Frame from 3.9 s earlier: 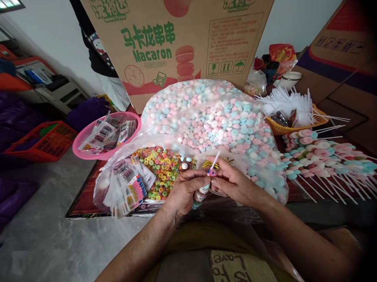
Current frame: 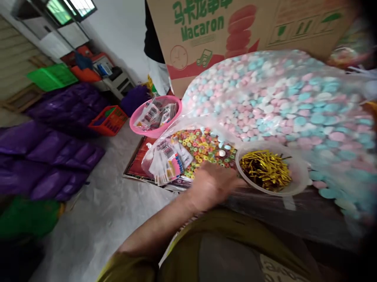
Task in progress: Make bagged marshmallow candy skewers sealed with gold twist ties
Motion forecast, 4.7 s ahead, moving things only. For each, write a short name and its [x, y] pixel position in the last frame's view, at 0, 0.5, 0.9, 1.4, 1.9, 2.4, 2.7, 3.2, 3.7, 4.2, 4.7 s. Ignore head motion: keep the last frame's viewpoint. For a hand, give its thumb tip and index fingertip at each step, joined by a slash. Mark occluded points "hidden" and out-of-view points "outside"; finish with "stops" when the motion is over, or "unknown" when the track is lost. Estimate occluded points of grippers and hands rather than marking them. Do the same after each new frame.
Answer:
clear printed candy bag: hidden [167, 162] [165, 162] [249, 173] [277, 180] [273, 165] [266, 164] [263, 172] [264, 177] [277, 172] [260, 166]
blue and white marshmallow skewer: hidden hidden hidden hidden hidden outside outside [320, 182] [314, 171] [352, 146] [359, 149]
left hand: [241, 188]/[231, 183] [171, 152]/[171, 152] [166, 149]/[167, 150] [240, 164]/[235, 149] [273, 183]/[269, 186] [268, 172]/[271, 172] [256, 170]/[262, 168] [255, 174]/[260, 168] [267, 179]/[262, 180] [269, 177]/[261, 168] [246, 171]/[249, 168]

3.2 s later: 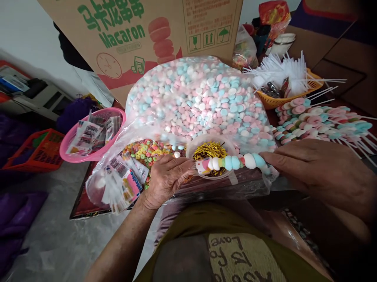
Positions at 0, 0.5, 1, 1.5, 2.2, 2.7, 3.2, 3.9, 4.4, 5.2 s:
clear printed candy bag: [199, 167] [203, 171] [209, 164] [196, 163] [199, 166] [208, 167] [210, 178] [204, 183] [199, 187] [201, 172]
blue and white marshmallow skewer: [234, 162] [230, 154] [240, 131] [245, 132] [240, 164] [240, 163] [220, 176] [210, 182] [201, 186] [201, 172]
left hand: [193, 172]/[195, 165] [203, 172]/[203, 173] [204, 169]/[199, 163] [185, 172]/[188, 168] [185, 173]/[191, 168] [199, 179]/[205, 170] [226, 192]/[216, 182] [229, 199]/[221, 156] [193, 205]/[205, 195] [208, 180]/[204, 177]
right hand: [279, 164]/[256, 164] [268, 157]/[260, 160] [216, 157]/[218, 167] [250, 158]/[248, 161] [287, 165]/[261, 159] [274, 165]/[254, 163] unknown

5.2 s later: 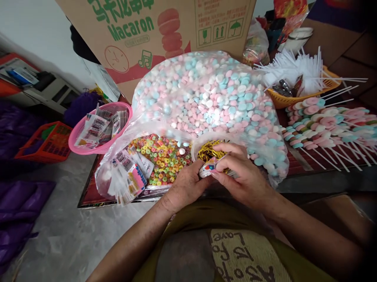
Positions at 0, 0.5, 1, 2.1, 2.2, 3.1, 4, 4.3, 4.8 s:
clear printed candy bag: [207, 168] [208, 171] [203, 167] [198, 171] [198, 172] [186, 180] [192, 179] [191, 174] [190, 178]
blue and white marshmallow skewer: [207, 168] [209, 171] [204, 167] [200, 170] [199, 170] [187, 178] [193, 177] [191, 173] [190, 177]
gold twist tie: hidden hidden hidden hidden hidden [204, 150] [201, 152] [204, 148] [190, 153]
left hand: [214, 177]/[210, 174] [216, 183]/[218, 170] [207, 167]/[211, 180] [211, 183]/[215, 182] [201, 172]/[205, 174] [191, 160]/[190, 159] [196, 159]/[195, 157] [196, 154]/[194, 153] [197, 158]/[198, 167]
right hand: [214, 172]/[215, 177] [209, 167]/[215, 175] [208, 165]/[210, 174] [217, 174]/[225, 186] [216, 160]/[217, 172] [207, 146]/[210, 149] [200, 160]/[194, 148] [212, 153]/[206, 157] [201, 161]/[193, 137]

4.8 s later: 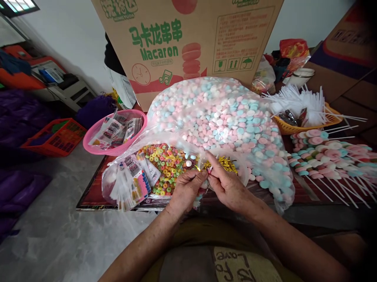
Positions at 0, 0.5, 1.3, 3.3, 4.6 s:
clear printed candy bag: [199, 193] [202, 201] [174, 188] hidden hidden
blue and white marshmallow skewer: [199, 192] [203, 199] [175, 186] hidden hidden
gold twist tie: [201, 168] [209, 176] hidden hidden hidden
left hand: [208, 174]/[208, 183] [207, 177]/[209, 180] [132, 166]/[168, 169] [135, 193]/[134, 189] unknown
right hand: [210, 177]/[205, 153] [207, 180]/[212, 191] [179, 185]/[185, 193] [137, 180]/[134, 172] [165, 191]/[160, 188]

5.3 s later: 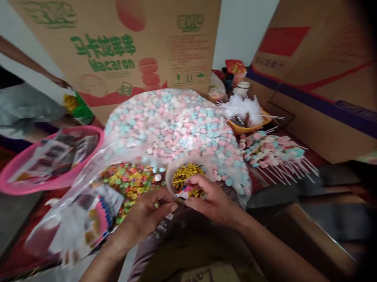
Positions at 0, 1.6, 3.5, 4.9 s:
clear printed candy bag: [185, 193] [176, 187] [175, 192] [176, 196]
pink and white marshmallow skewer: hidden [216, 179] hidden [209, 195]
left hand: [177, 201]/[174, 208] [165, 196]/[173, 189] [160, 202]/[169, 205] [164, 200]/[174, 198]
right hand: [187, 197]/[188, 194] [263, 183]/[251, 176] unknown

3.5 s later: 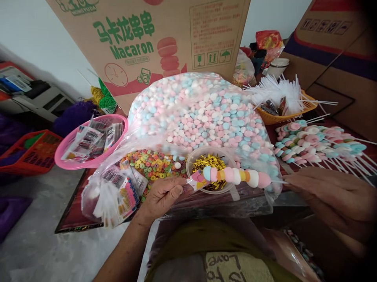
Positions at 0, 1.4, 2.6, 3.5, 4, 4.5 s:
clear printed candy bag: [196, 181] [197, 185] [200, 192] [196, 184] [201, 187] [206, 190]
pink and white marshmallow skewer: hidden [233, 187] [218, 193] [210, 185] [214, 197] [210, 190]
left hand: [182, 189]/[190, 193] [185, 187]/[195, 186] [215, 206]/[202, 189] [193, 189]/[192, 185] unknown

